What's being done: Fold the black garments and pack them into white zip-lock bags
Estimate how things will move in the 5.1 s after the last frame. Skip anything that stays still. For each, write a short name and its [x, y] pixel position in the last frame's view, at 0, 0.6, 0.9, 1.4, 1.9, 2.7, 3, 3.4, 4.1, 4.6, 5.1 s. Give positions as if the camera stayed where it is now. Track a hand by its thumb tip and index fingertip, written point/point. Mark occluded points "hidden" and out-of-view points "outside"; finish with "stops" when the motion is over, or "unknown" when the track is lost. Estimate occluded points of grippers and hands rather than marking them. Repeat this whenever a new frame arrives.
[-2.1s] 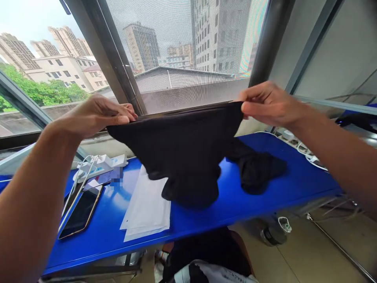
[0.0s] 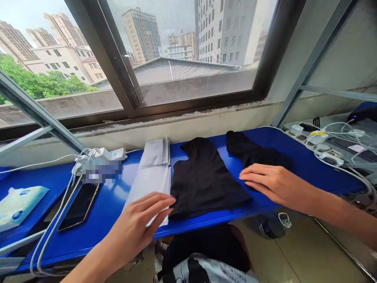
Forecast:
black garment: [203, 182] [203, 187] [202, 190] [208, 185] [210, 195] [210, 193] [210, 193] [210, 192] [205, 189] [203, 192] [203, 192]
left hand: [168, 210]/[183, 203] [188, 172]/[188, 169] [183, 164]/[185, 163] [183, 172]/[185, 175] [199, 169]/[193, 155] [195, 162]/[186, 147] [198, 163]/[192, 152] [200, 165]/[196, 161] [194, 166]/[198, 169] [193, 164]/[198, 161] [209, 180]/[210, 161]
right hand: [247, 184]/[236, 184] [215, 196]/[207, 174] [216, 197]/[208, 174] [197, 242]/[179, 214] [200, 169]/[195, 155] [213, 158]/[215, 152] [213, 159]/[213, 155] [213, 159]/[211, 153] [218, 158]/[215, 162] [224, 154]/[215, 156] [222, 209]/[212, 184]

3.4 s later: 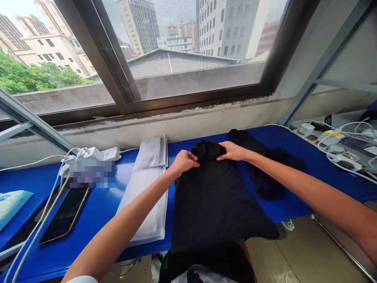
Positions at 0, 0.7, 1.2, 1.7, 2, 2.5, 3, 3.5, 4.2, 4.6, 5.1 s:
black garment: [213, 198] [208, 196] [206, 201] [206, 201] [206, 201] [214, 209] [216, 212] [214, 191] [213, 187] stops
left hand: [201, 167]/[197, 162] [195, 168]/[199, 171] [194, 166]/[200, 162] [212, 184]/[213, 162] [209, 196]/[213, 172] [198, 193]/[203, 195] [210, 211]/[216, 185] [202, 173]/[203, 166] [197, 159]/[195, 156] [181, 177]/[186, 176] [177, 197]/[189, 197]
right hand: [216, 160]/[214, 153] [222, 159]/[218, 164] [229, 156]/[219, 158] [227, 219]/[215, 191] [231, 181]/[218, 173] [233, 186]/[225, 186] [229, 188]/[218, 175] [217, 160]/[208, 149] [227, 157]/[224, 152] [251, 167]/[242, 165] [263, 191]/[251, 191]

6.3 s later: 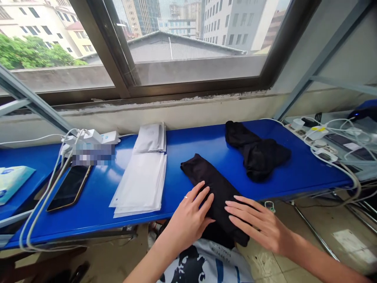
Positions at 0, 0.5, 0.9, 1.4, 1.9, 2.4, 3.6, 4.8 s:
black garment: [215, 193] [203, 179] [205, 194] [208, 203] [212, 198] [201, 204] [214, 185] [213, 181]
white zip-lock bag: [141, 182] [141, 182] [141, 182] [141, 182] [141, 182] [141, 182] [143, 178] [182, 174]
left hand: [210, 212]/[215, 196] [194, 196]/[193, 180] [176, 202]/[192, 184] [179, 195]/[190, 191] [195, 196]/[194, 190] [203, 189]/[206, 185] [147, 179]/[149, 176] [180, 196]/[171, 175]
right hand: [246, 224]/[229, 219] [192, 164]/[195, 165] [204, 178]/[197, 172] [213, 182]/[205, 175] [220, 181]/[221, 181] [200, 210]/[187, 158] [213, 170]/[211, 170] [204, 164]/[203, 162]

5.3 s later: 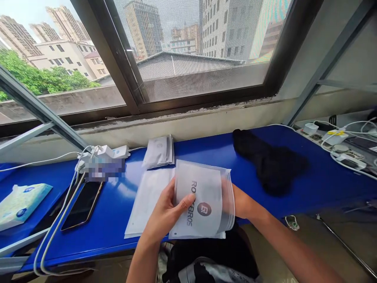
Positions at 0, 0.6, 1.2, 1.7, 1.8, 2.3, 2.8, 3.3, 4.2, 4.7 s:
black garment: [227, 204] [219, 182] [194, 183] [183, 176] [172, 175] [209, 182] [227, 174] [245, 165] hidden hidden
white zip-lock bag: [201, 200] [188, 182] [191, 184] [180, 179] [167, 176] [202, 184] [221, 183] [246, 171] [153, 149] [157, 149]
left hand: [195, 192]/[193, 181] [187, 180]/[183, 178] [196, 193]/[189, 182] [186, 183]/[180, 175] [176, 177]/[170, 171] [216, 180]/[221, 168] [230, 170]/[228, 170] [200, 175]/[201, 178] [150, 145]/[143, 137] [168, 148]/[164, 140]
right hand: [204, 207]/[195, 186] [204, 179]/[205, 172] [192, 189]/[188, 173] [208, 172]/[201, 165] [205, 182]/[199, 174] [226, 173]/[225, 173] [229, 169]/[225, 174] [282, 139]/[277, 151] [191, 207]/[187, 212] [191, 207]/[187, 211]

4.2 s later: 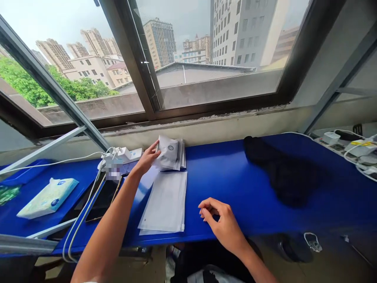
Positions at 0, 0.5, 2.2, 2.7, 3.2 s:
black garment: [283, 171] [283, 171] [283, 171] [283, 171] [276, 163]
left hand: [165, 148]/[159, 140] [180, 151]/[177, 143] [182, 174]/[188, 172] unknown
right hand: [203, 208]/[200, 213] [204, 209]/[199, 213] [248, 164]/[240, 162] [252, 176]/[253, 162] [268, 141]/[263, 137]

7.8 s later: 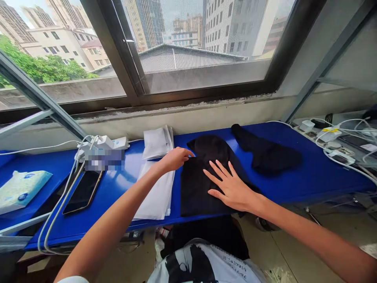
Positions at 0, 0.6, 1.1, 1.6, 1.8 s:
black garment: [207, 177] [216, 182] [216, 181] stops
left hand: [186, 159]/[194, 158] [205, 157]/[194, 138] [201, 154]/[198, 139] [204, 170]/[207, 161] [201, 157]/[202, 162]
right hand: [208, 192]/[203, 171] [221, 151]/[215, 136] [221, 144]/[220, 143] [233, 164]/[226, 164] [239, 147]/[231, 143]

